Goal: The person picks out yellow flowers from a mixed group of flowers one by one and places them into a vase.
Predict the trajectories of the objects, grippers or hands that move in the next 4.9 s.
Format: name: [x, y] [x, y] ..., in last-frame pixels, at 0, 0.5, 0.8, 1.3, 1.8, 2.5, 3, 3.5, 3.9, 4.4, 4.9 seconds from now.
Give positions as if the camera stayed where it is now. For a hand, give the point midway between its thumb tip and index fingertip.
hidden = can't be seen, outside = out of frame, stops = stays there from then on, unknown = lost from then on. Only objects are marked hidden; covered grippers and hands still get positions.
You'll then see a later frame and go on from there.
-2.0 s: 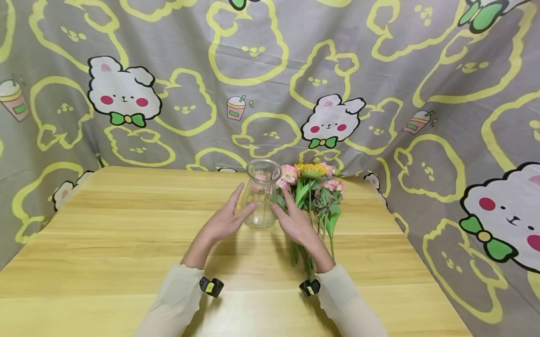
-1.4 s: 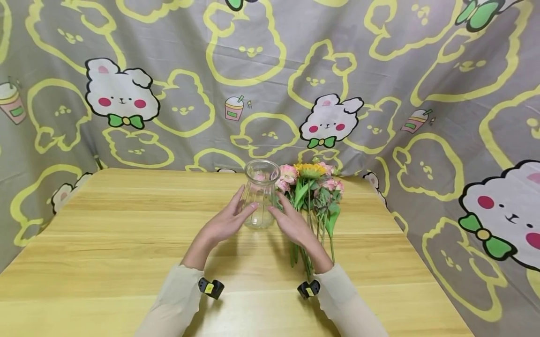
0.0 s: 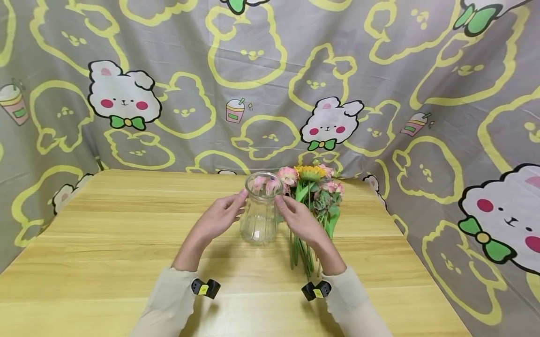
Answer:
right hand: [277, 196] [280, 197] [280, 197] [279, 197] [279, 197] [284, 193] [312, 191] [311, 200] [310, 205] stops

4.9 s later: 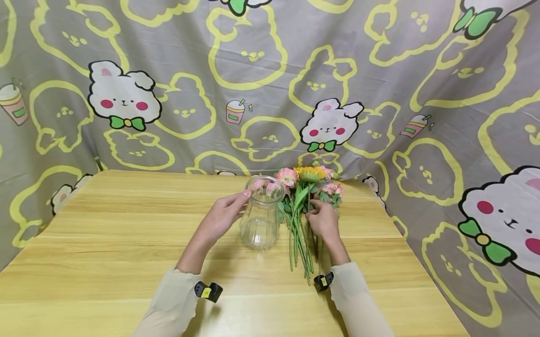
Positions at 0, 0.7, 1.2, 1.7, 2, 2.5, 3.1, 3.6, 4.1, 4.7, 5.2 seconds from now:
yellow sunflower: [311, 175] [312, 174] [311, 174] [311, 172] [311, 169] [313, 149] [313, 124] [317, 94] [348, 68] [303, 85] [284, 93]
right hand: [310, 207] [310, 205] [308, 204] [309, 203] [309, 199] [310, 181] [311, 160] [310, 136] [320, 112] [289, 128] [275, 136]

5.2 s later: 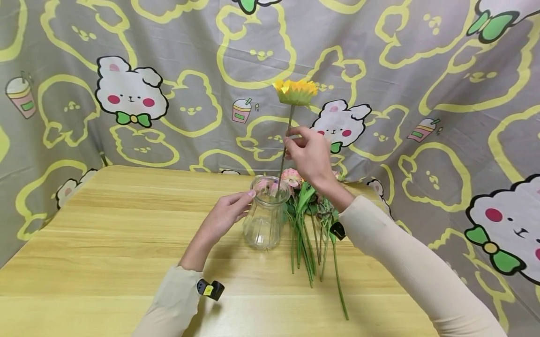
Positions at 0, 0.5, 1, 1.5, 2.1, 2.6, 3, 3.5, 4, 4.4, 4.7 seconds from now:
yellow sunflower: [295, 94] [284, 112] [274, 128] [274, 128] [266, 139] [263, 140] [258, 140] stops
right hand: [284, 136] [275, 151] [268, 163] [268, 165] [262, 172] stops

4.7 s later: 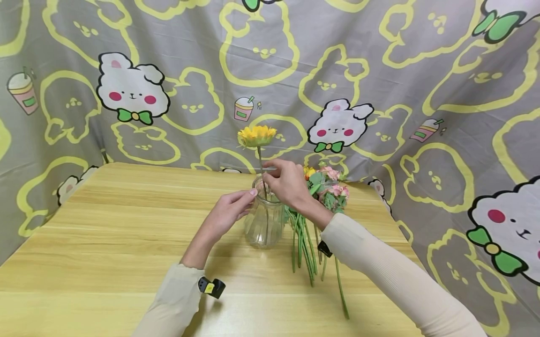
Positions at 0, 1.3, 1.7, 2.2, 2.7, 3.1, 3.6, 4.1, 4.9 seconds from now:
orange-yellow tulip: hidden [305, 199] [305, 199] [305, 199] [306, 195] [306, 195] [307, 194] [307, 190] [305, 175]
right hand: [262, 170] [300, 170] [303, 190] [302, 213] [299, 219] [302, 218] [302, 218] [303, 214] [306, 199]

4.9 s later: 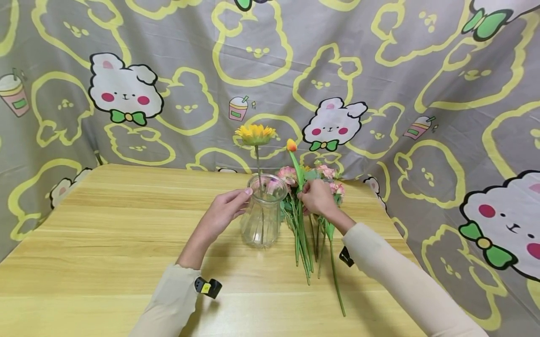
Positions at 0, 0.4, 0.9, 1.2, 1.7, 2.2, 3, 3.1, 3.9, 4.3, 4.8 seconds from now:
orange-yellow tulip: [299, 174] [295, 155] [294, 137] [297, 122] [320, 85] [303, 105] [282, 136] [280, 139] [274, 155] [271, 159] [268, 164]
right hand: [301, 198] [300, 180] [301, 164] [303, 152] [312, 120] [298, 133] [276, 160] [275, 162] [271, 177] [268, 183] [267, 184]

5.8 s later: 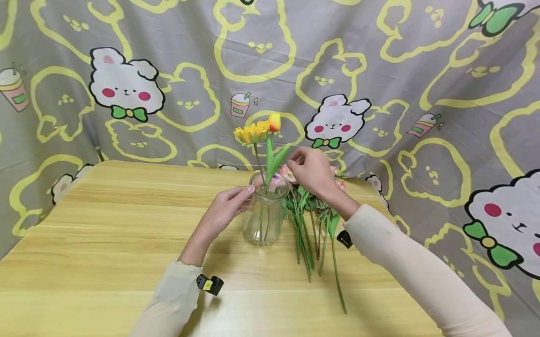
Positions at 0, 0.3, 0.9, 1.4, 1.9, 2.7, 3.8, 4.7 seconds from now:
pink flower sprig with leaves: [288, 173] [288, 173] [288, 173] [288, 173] [291, 174] [291, 173] [299, 159] [337, 158]
right hand: [289, 162] [302, 163] [298, 195] [299, 214] [297, 216] [300, 216] [306, 205] [342, 200]

